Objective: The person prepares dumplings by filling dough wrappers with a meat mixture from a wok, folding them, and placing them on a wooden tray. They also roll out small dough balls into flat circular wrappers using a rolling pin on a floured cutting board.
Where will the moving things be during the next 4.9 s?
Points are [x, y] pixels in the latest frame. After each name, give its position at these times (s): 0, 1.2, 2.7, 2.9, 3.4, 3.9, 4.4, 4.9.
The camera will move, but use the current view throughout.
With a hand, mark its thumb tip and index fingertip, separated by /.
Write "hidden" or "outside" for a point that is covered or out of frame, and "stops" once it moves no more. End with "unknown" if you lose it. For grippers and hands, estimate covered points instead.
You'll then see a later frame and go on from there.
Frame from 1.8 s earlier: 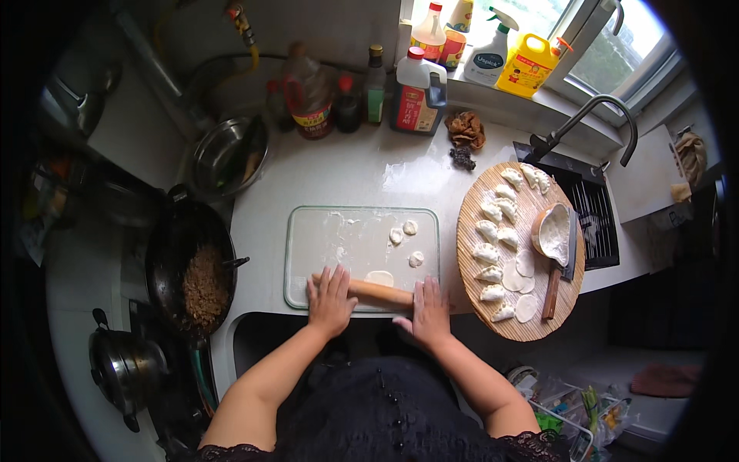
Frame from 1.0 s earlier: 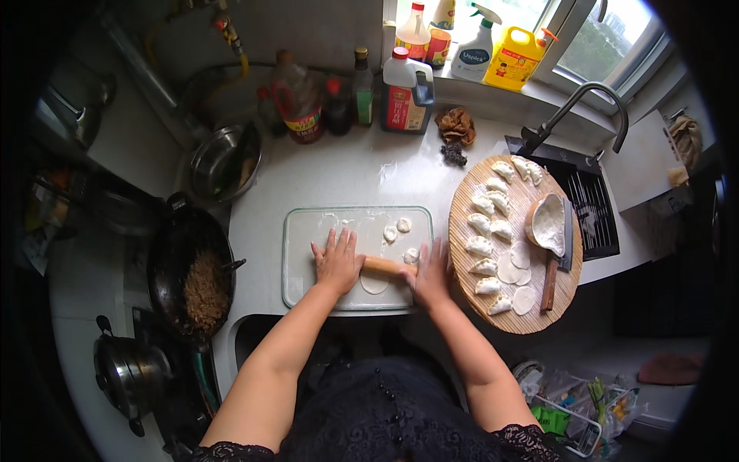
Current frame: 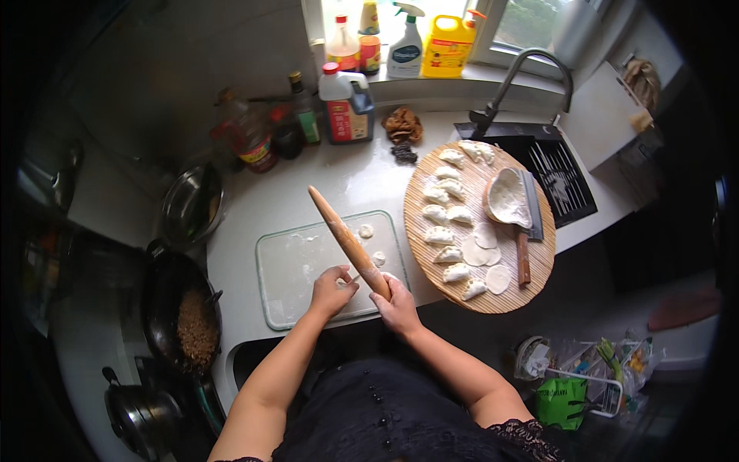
wooden rolling pin: [350, 243] [489, 195] [464, 202] [460, 202] [407, 224] [357, 242] [359, 249] [370, 252]
flat round dough wrapper: [349, 278] [412, 227] stops
small round dough piece: [379, 258] [379, 258] [379, 258] [379, 258] [375, 259] [368, 266] [361, 274] [354, 281]
left hand: [356, 283]/[347, 282] [408, 219]/[408, 214] [409, 231]/[401, 235] [378, 231]/[373, 239] [378, 265]/[377, 262] [355, 286]/[351, 284] [372, 303]/[353, 269] [351, 280]/[350, 275]
right hand: [373, 294]/[380, 276] [480, 261]/[491, 245] [459, 272]/[470, 254] [456, 275]/[469, 256] [423, 295]/[435, 270] [387, 301]/[394, 277] [388, 299]/[394, 277] [394, 297]/[399, 276]

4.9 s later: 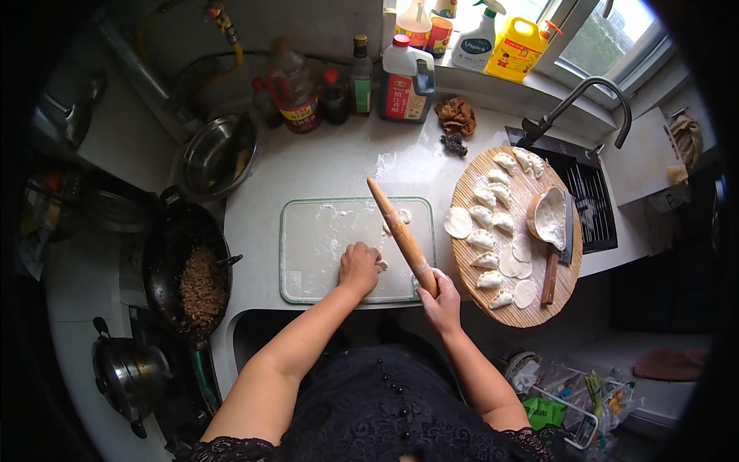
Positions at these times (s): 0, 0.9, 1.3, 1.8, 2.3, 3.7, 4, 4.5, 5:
wooden rolling pin: [404, 239] [405, 238] [396, 235] [386, 246] [381, 264] [407, 230] [407, 234] [383, 263] [380, 276]
left hand: [376, 264]/[376, 258] [377, 283]/[378, 265] [392, 291]/[380, 256] [361, 280]/[353, 256] [365, 269]/[354, 237] [379, 260]/[383, 254] [374, 262]/[375, 259] [352, 275]/[345, 252] [360, 295]/[343, 260]
right hand: [419, 290]/[429, 270] [419, 288]/[428, 268] [413, 284]/[421, 264] [414, 286]/[420, 265] [393, 289]/[417, 256] [427, 280]/[437, 260] [429, 282]/[439, 263] [422, 284]/[421, 267] [400, 306]/[419, 267]

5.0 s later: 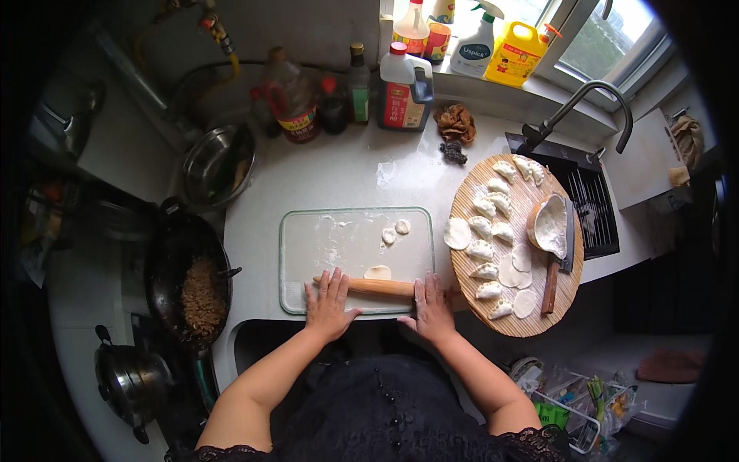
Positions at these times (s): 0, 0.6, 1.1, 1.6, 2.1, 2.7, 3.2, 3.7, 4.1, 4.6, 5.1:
wooden rolling pin: [381, 286] [382, 271] [380, 267] [406, 249] [391, 257] [392, 257] [394, 258] [393, 252] [393, 251] [386, 260] [381, 271]
small round dough piece: [378, 275] [378, 275] [378, 275] [380, 280] hidden hidden [364, 281] [372, 263] [391, 261] [416, 258] [416, 258]
left hand: [360, 305]/[344, 270] [365, 287]/[345, 254] [360, 288]/[354, 265] [378, 275]/[373, 270] [365, 260]/[355, 229] [352, 235]/[321, 212] [363, 295]/[359, 268] [362, 275]/[363, 270] [389, 304]/[382, 263] [371, 300]/[367, 265] [366, 287]/[349, 252]
right hand: [401, 315]/[420, 277] [401, 293]/[423, 259] [419, 298]/[424, 281] [427, 299]/[437, 280] [417, 306]/[426, 286] unknown

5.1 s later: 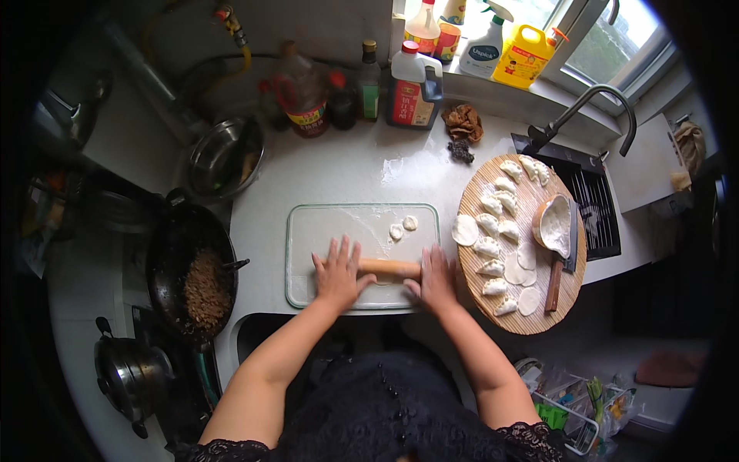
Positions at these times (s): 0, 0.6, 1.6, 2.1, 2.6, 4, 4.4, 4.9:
wooden rolling pin: [386, 267] [386, 278] [424, 238] [402, 242] [404, 240] [373, 275] [377, 270] [380, 264]
small round dough piece: [396, 231] [396, 231] [383, 255] [377, 266] [368, 266] hidden [369, 273] [369, 273]
left hand: [371, 283]/[355, 248] [369, 305]/[359, 267] [411, 262]/[399, 227] [375, 275]/[377, 262] [360, 272]/[365, 272] [362, 282]/[343, 244] [367, 276]/[349, 237] [368, 271]/[349, 234]
right hand: [404, 286]/[423, 254] [405, 305]/[427, 267] [438, 289]/[451, 277] [423, 288]/[433, 272] [424, 288]/[434, 271] [398, 291]/[413, 267] [394, 289]/[423, 257] [395, 288]/[416, 257]

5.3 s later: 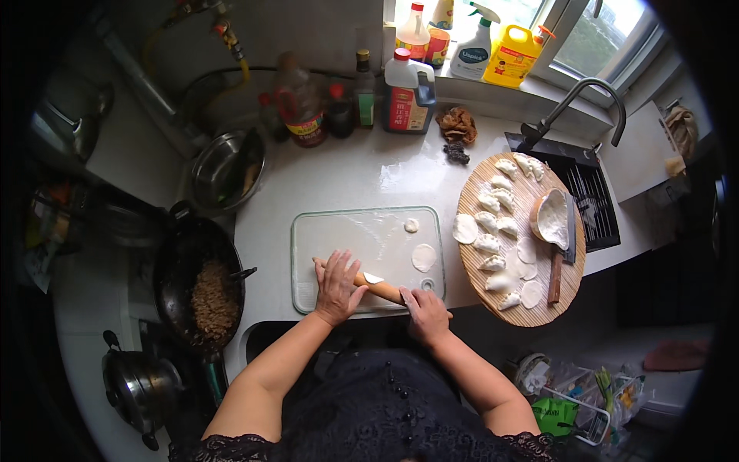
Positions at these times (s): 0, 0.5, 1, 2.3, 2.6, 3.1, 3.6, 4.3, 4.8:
wooden rolling pin: [381, 289] [382, 293] [385, 292] [385, 290] [389, 288] [383, 286] [386, 286] [390, 275] [396, 269]
small round dough piece: [373, 278] [376, 263] [377, 256] [381, 254] [383, 275] stops
left hand: [367, 290]/[358, 261] [375, 263]/[368, 251] [378, 262]/[368, 255] [368, 257]/[379, 247] [369, 272]/[375, 259] [364, 299]/[356, 266] [368, 294]/[358, 260] [375, 280]/[364, 247] unknown
right hand: [413, 307]/[404, 288] [414, 305]/[405, 290] [415, 306]/[408, 290] [419, 305]/[409, 290] [422, 306]/[414, 289] [399, 321]/[421, 282] [401, 316]/[425, 279] [406, 300]/[433, 268] [413, 291]/[440, 265]

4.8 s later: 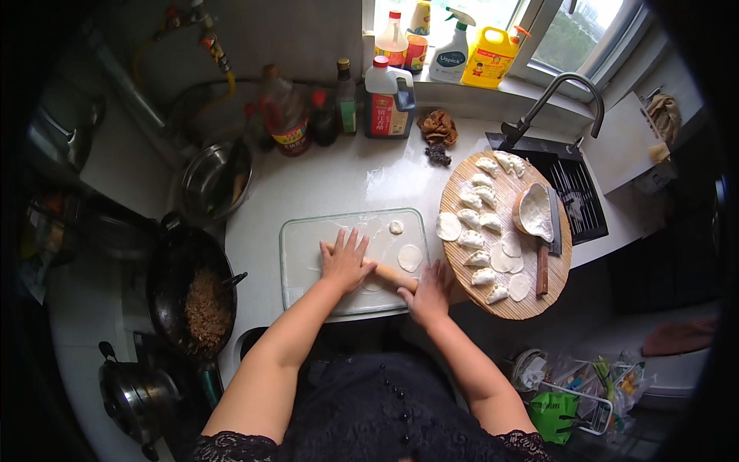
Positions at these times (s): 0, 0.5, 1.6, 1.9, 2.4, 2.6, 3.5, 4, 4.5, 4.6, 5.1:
wooden rolling pin: [385, 271] [395, 243] [398, 243] [393, 240] [395, 247] [390, 247] [378, 256] [372, 257] [379, 254] [379, 255] [374, 260]
small round dough piece: [372, 281] [372, 281] [372, 281] [381, 250] [387, 236] stops
small round dough piece: [396, 226] [396, 226] [358, 264] [357, 267] [355, 273] [356, 273] [364, 280] [327, 270] [341, 276] [344, 277] [359, 282]
right hand: [402, 292]/[427, 265] [423, 292]/[430, 270] [420, 292]/[427, 272] [414, 290]/[422, 269] [419, 295]/[426, 274] [416, 295]/[422, 273] [411, 299]/[415, 278] stops

